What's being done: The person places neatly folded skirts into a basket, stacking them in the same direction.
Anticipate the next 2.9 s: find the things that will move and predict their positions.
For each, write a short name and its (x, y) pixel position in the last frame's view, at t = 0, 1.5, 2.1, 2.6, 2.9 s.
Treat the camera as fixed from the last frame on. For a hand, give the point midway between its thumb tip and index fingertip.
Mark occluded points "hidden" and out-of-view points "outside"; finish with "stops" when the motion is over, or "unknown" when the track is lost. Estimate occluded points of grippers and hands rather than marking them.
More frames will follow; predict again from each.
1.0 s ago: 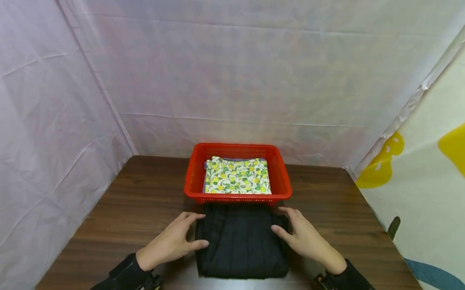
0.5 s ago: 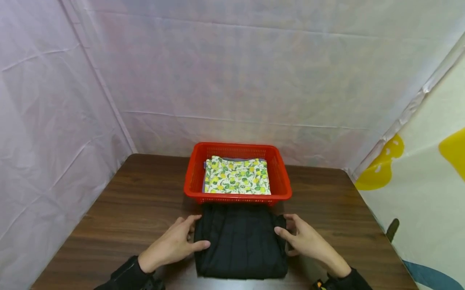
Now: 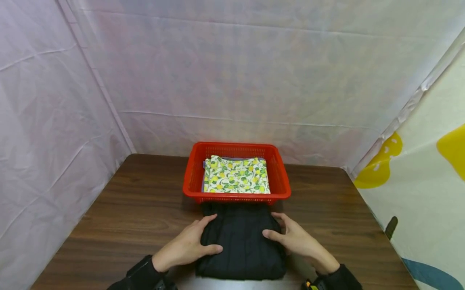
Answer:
folded black pleated skirt: (241, 241) (246, 245) (248, 230) (248, 210) (247, 198)
left hand: (218, 229) (229, 239) (228, 227) (227, 209) (225, 197)
right hand: (265, 221) (260, 228) (265, 213) (266, 198) (265, 187)

